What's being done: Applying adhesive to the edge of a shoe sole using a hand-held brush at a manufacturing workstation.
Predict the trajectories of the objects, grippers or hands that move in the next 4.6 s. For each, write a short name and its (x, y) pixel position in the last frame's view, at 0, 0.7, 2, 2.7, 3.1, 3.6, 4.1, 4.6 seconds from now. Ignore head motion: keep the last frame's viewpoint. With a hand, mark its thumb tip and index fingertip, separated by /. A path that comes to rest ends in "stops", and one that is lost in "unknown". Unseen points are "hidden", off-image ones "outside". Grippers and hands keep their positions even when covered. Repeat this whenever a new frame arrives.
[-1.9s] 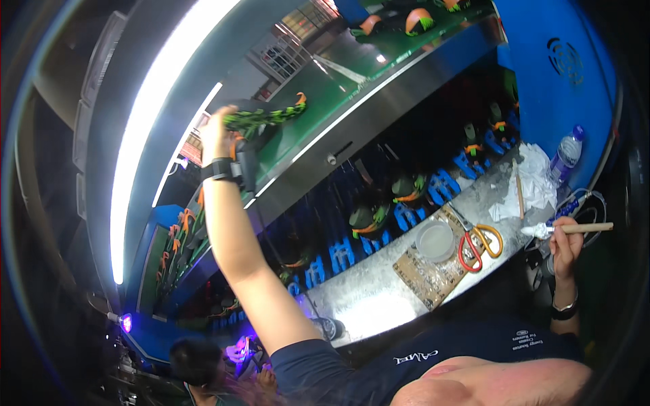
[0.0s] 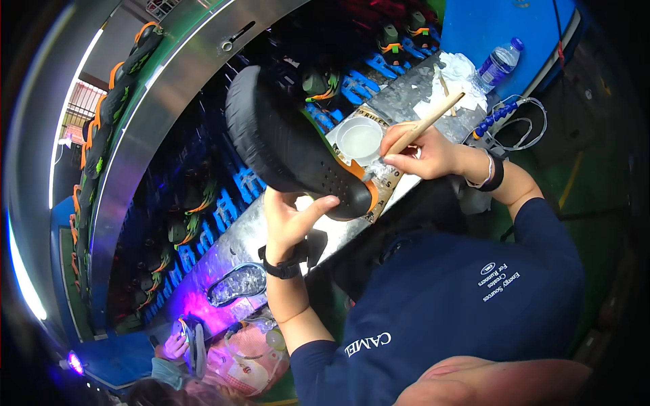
wooden-handled brush with white tip: (416, 130) (429, 139) (423, 117) (433, 118) (446, 165) (537, 123) (543, 133) (525, 130)
black shoe sole with orange and green trim: (295, 147) (294, 140) (333, 142) (341, 144) (326, 134) (320, 41) outside outside
left hand: (333, 199)/(315, 168) (343, 190)/(322, 163) (357, 175)/(335, 139) (370, 179)/(348, 144) (358, 165)/(332, 132) outside/(367, 1) outside (144, 39)/(133, 47)
right hand: (391, 164)/(386, 158) (399, 167)/(396, 164) (388, 137)/(388, 136) (389, 122)/(389, 121) (415, 178)/(415, 176) (511, 123)/(510, 116) (518, 117)/(512, 112) (513, 113)/(502, 117)

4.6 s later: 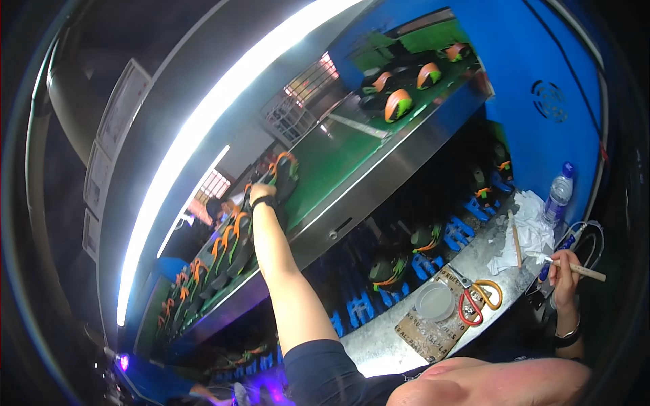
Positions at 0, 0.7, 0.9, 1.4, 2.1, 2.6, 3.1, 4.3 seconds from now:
wooden-handled brush with white tip: (575, 268) (553, 271) (554, 273) (497, 260) (468, 263) (465, 274) (456, 289) (464, 294)
black shoe sole with orange and green trim: (280, 177) (332, 176) (342, 166) (377, 312) (379, 367) (388, 369) (393, 369) (407, 363)
left hand: (276, 179)/(267, 180) (343, 175)/(315, 174) (346, 162)/(332, 167) (336, 311)/(385, 294) (367, 347)/(397, 344) (375, 351)/(399, 348) (383, 346)/(407, 343) (393, 337)/(408, 328)
right hand: (565, 255)/(555, 262) (537, 266)/(534, 269) (534, 273)/(533, 268) (478, 275)/(477, 275) (454, 282)/(456, 281) (443, 300)/(441, 296) (433, 311)/(429, 307) (438, 311)/(439, 310)

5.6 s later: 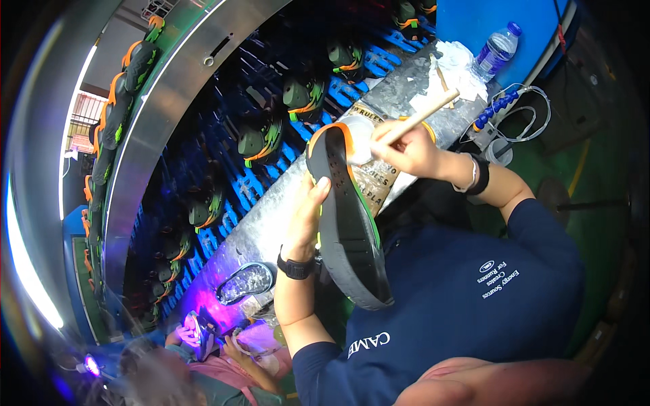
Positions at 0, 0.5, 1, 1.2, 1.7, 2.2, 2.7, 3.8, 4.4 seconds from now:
wooden-handled brush with white tip: (410, 124) (521, 109) (530, 110) (531, 110) (522, 111) (518, 111) (424, 99) (419, 114) (426, 133)
black shoe sole with orange and green trim: (347, 217) (251, 50) hidden hidden hidden hidden hidden hidden hidden
black shoe sole with orange and green trim: hidden hidden (152, 16) (152, 16) (142, 39) (122, 16) (284, 153) (297, 131) (290, 156)
left hand: (323, 181)/(328, 164) (222, 121)/(153, 92) outside (170, 42)/(127, 72) (160, 39)/(129, 64) (128, 7)/(63, 61) (259, 195)/(226, 152) (331, 177)/(302, 146) (355, 185)/(318, 150)
right hand: (377, 148)/(376, 147) (499, 108)/(495, 108) (513, 107)/(509, 109) (512, 107)/(508, 109) (505, 108)/(500, 110) (504, 110)/(499, 111) (397, 118)/(398, 120) (392, 149)/(388, 146) (395, 161)/(394, 156)

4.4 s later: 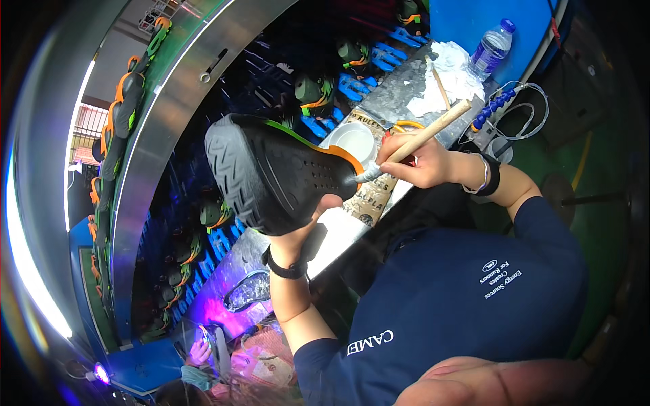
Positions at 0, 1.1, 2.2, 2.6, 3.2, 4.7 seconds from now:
wooden-handled brush with white tip: (416, 141) (413, 142) (423, 129) (556, 124) (533, 107) (378, 113)
black shoe sole with orange and green trim: (279, 173) (309, 143) (339, 145) outside outside hidden
black shoe sole with orange and green trim: hidden hidden hidden (113, 86) (133, 62) (348, 214)
left hand: (343, 197)/(306, 165) (323, 173)/(302, 144) (350, 168)/(323, 134) outside (156, 66)/(124, 105) (349, 242)/(338, 209)
right hand: (386, 170)/(385, 166) (388, 172)/(385, 168) (391, 146)/(389, 145) (532, 124)/(528, 117) (513, 103)/(509, 101) (368, 133)/(371, 132)

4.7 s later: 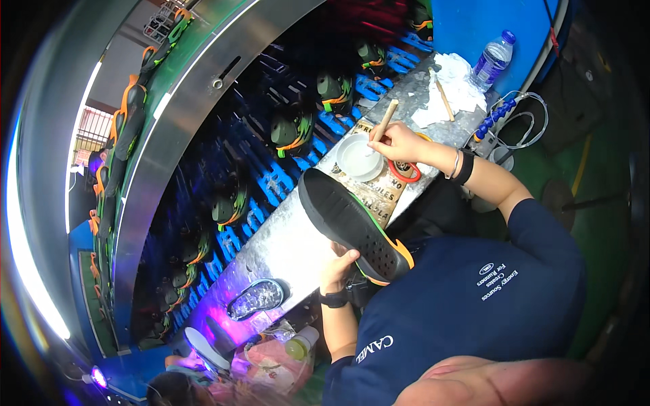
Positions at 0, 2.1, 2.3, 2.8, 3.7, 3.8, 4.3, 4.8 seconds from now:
wooden-handled brush with white tip: (382, 125) (435, 145) (425, 154) (423, 117) (514, 134) (536, 128) (541, 127) (527, 105)
black shoe sole with orange and green trim: (353, 225) (303, 161) (317, 162) (346, 178) (336, 119) (312, 42) outside outside
black shoe sole with orange and green trim: hidden hidden hidden hidden hidden hidden (189, 12) (165, 28)
left hand: (355, 253)/(343, 220) (328, 194)/(297, 156) (336, 195)/(310, 157) (361, 214)/(339, 168) (316, 119)/(317, 100) (277, 19)/(318, 23) (168, 25)/(163, 40) (141, 52)/(127, 60)
right hand: (373, 145)/(375, 144) (393, 178)/(391, 176) (387, 177)/(386, 175) (375, 132)/(373, 130) (486, 147)/(483, 141) (514, 131)/(509, 125) (522, 121)/(519, 120) (509, 99)/(506, 99)

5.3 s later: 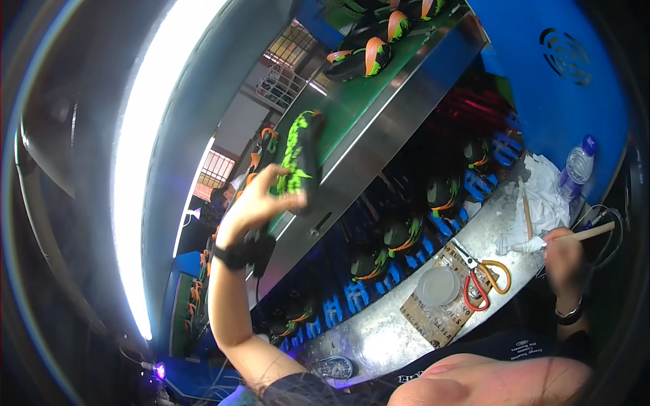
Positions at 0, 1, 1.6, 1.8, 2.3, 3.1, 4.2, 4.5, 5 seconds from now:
wooden-handled brush with white tip: (571, 238) (487, 282) (467, 255) (467, 253) (461, 289) (458, 302) (463, 324) (463, 345) (473, 290)
black shoe sole with orange and green trim: (300, 160) (391, 355) (395, 357) (393, 357) (407, 361) (413, 362) (414, 351) (408, 344) (407, 349)
left hand: (301, 199)/(286, 173) (370, 341)/(393, 339) (382, 336)/(410, 330) (382, 337)/(410, 331) (390, 338)/(416, 332) (394, 339)/(418, 329) (395, 332)/(405, 309) (391, 325)/(399, 303) (391, 329)/(400, 302)
right hand: (551, 241)/(548, 240) (478, 265)/(476, 266) (455, 272)/(458, 269) (456, 270)/(459, 268) (440, 307)/(437, 305) (438, 325)/(437, 322) (435, 343)/(434, 341) (432, 364)/(431, 362) (443, 305)/(442, 304)

